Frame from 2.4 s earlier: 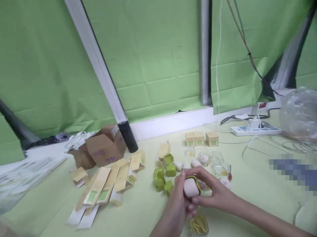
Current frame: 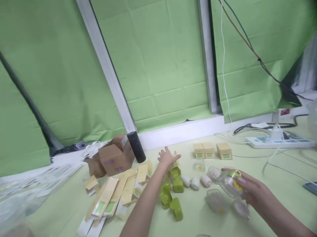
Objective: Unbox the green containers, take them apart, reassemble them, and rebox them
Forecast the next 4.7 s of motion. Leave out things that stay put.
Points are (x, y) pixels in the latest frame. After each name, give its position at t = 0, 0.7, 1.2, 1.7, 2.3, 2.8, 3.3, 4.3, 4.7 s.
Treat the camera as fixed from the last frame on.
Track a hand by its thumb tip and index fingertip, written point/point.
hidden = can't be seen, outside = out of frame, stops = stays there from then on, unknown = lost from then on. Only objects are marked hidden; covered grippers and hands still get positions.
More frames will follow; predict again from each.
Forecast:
green container lid: (235, 178) (228, 196) (167, 175) (164, 185) (160, 198) hidden hidden hidden hidden
white egg-shaped toy: (229, 183) (223, 203) hidden hidden hidden hidden hidden hidden hidden
clear plastic container: (229, 185) (222, 204) (163, 179) (159, 192) (153, 210) hidden hidden hidden hidden
tan carton with green label: (161, 172) (144, 187) (157, 226) (169, 236) (169, 233) (160, 228) (146, 220) (157, 235) outside
left hand: (173, 154)/(169, 151) (140, 184)/(145, 174) (154, 232)/(150, 206) outside/(152, 221) outside/(152, 222) (155, 230)/(151, 212) (143, 223)/(148, 216) outside/(150, 229) outside
right hand: (231, 175)/(221, 170) (226, 194)/(215, 187) (163, 176)/(164, 168) unknown

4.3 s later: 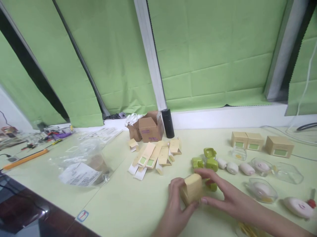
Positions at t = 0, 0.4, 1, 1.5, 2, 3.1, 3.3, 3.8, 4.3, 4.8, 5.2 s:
tan carton with green label: (193, 189) (203, 206) (200, 209) (220, 132) (230, 135) stops
green container lid: (210, 153) (210, 153) (210, 153) (210, 153) (210, 153) (210, 153) (210, 153) (210, 153) (210, 153) (209, 149) (243, 163)
yellow loop strap: hidden hidden hidden hidden hidden hidden hidden hidden (246, 197) (268, 178) (270, 173)
white egg-shaped toy: (233, 168) (233, 168) (233, 168) (233, 168) (233, 168) (287, 194) (278, 203) (274, 199) (270, 196) (265, 192) (265, 192)
left hand: (195, 202)/(187, 183) (206, 225)/(193, 196) (205, 219)/(199, 194) (227, 132)/(218, 124) unknown
right hand: (203, 197)/(195, 177) (200, 188)/(199, 192) (197, 188)/(194, 180) (308, 172)/(288, 169) outside/(300, 179) (276, 193)/(276, 196) (277, 209)/(265, 202) (293, 230)/(250, 202) (260, 214)/(251, 203) (274, 177)/(266, 179) (277, 176)/(267, 176)

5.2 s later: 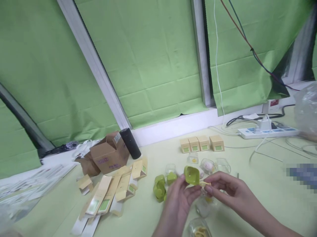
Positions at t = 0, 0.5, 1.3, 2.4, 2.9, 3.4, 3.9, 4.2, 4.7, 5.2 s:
green container lid: (192, 175) (200, 190) (200, 205) (191, 199) (180, 185) (193, 195) (191, 203) (191, 208) (193, 217) (194, 221)
yellow loop strap: (204, 184) (203, 192) (202, 205) hidden (180, 186) hidden hidden hidden hidden hidden
white egg-shaped toy: (203, 208) hidden hidden hidden (202, 183) (200, 193) (201, 210) (201, 213) (202, 216) (202, 216)
left hand: (185, 174)/(191, 174) (203, 203)/(199, 193) (206, 210)/(198, 206) (183, 198)/(189, 190) (175, 189)/(185, 185) (194, 197)/(200, 191) (189, 200)/(200, 195) (192, 203)/(201, 197) (195, 204)/(203, 203) (194, 203)/(203, 203)
right hand: (206, 187)/(204, 186) (203, 193)/(203, 199) (206, 216)/(200, 187) (209, 215)/(186, 184) (202, 196)/(195, 181) (204, 205)/(195, 187) (205, 220)/(194, 203) (206, 220)/(191, 206) (205, 221)/(189, 207) (204, 228)/(190, 204)

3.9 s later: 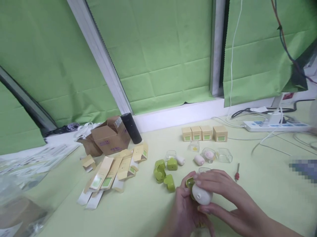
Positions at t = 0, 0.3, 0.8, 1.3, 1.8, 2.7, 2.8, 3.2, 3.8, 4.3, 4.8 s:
green container lid: (191, 187) (192, 191) (193, 199) (194, 203) (190, 196) (190, 190) (199, 190) (231, 160) (226, 183) (186, 192) (168, 225)
yellow loop strap: hidden hidden hidden hidden hidden hidden hidden hidden hidden (189, 185) (169, 217)
white egg-shaped toy: (202, 194) (201, 196) (201, 199) (202, 199) (197, 200) (198, 190) (201, 181) (224, 154) (217, 178) (178, 193) hidden
clear plastic container: (171, 155) (171, 155) (171, 155) (171, 155) (171, 155) (171, 155) (171, 155) (166, 175) (152, 225) (164, 227) (161, 234)
left hand: (190, 184)/(201, 180) (193, 187)/(201, 182) (196, 187)/(203, 187) (195, 187)/(203, 187) (213, 209)/(198, 188) (206, 199)/(198, 181) (198, 190)/(188, 170) (175, 148)/(171, 147) (147, 203)/(155, 209) outside/(167, 207) outside/(162, 201)
right hand: (205, 203)/(196, 187) (205, 203)/(192, 190) (205, 203)/(190, 190) (203, 209)/(192, 187) (213, 201)/(208, 202) (204, 200)/(196, 183) (204, 192)/(200, 174) (227, 158)/(220, 148) (223, 177)/(208, 172) (181, 194)/(172, 180) outside/(155, 227)

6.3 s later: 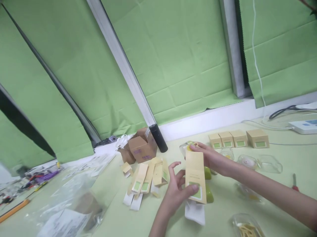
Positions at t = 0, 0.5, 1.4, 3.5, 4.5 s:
tan carton with green label: (195, 178) (196, 189) (177, 183) (207, 141) (206, 143)
left hand: (196, 186)/(181, 166) (192, 188)/(186, 171) unknown
right hand: (191, 146)/(187, 148) (189, 168)/(197, 178) (183, 202)/(181, 201) (286, 158)/(278, 156) (252, 221)/(248, 226)

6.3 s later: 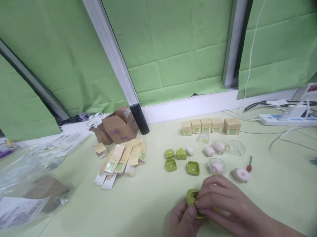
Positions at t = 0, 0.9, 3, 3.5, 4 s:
green container lid: (195, 203) (195, 203) hidden hidden (176, 202)
yellow loop strap: (195, 201) (196, 202) hidden hidden (175, 201)
left hand: (190, 207)/(198, 198) (194, 212)/(199, 198) unknown
right hand: (204, 209)/(196, 213) (207, 209)/(199, 213) (197, 162)/(194, 161) (216, 142)/(214, 144) (243, 173)/(240, 173)

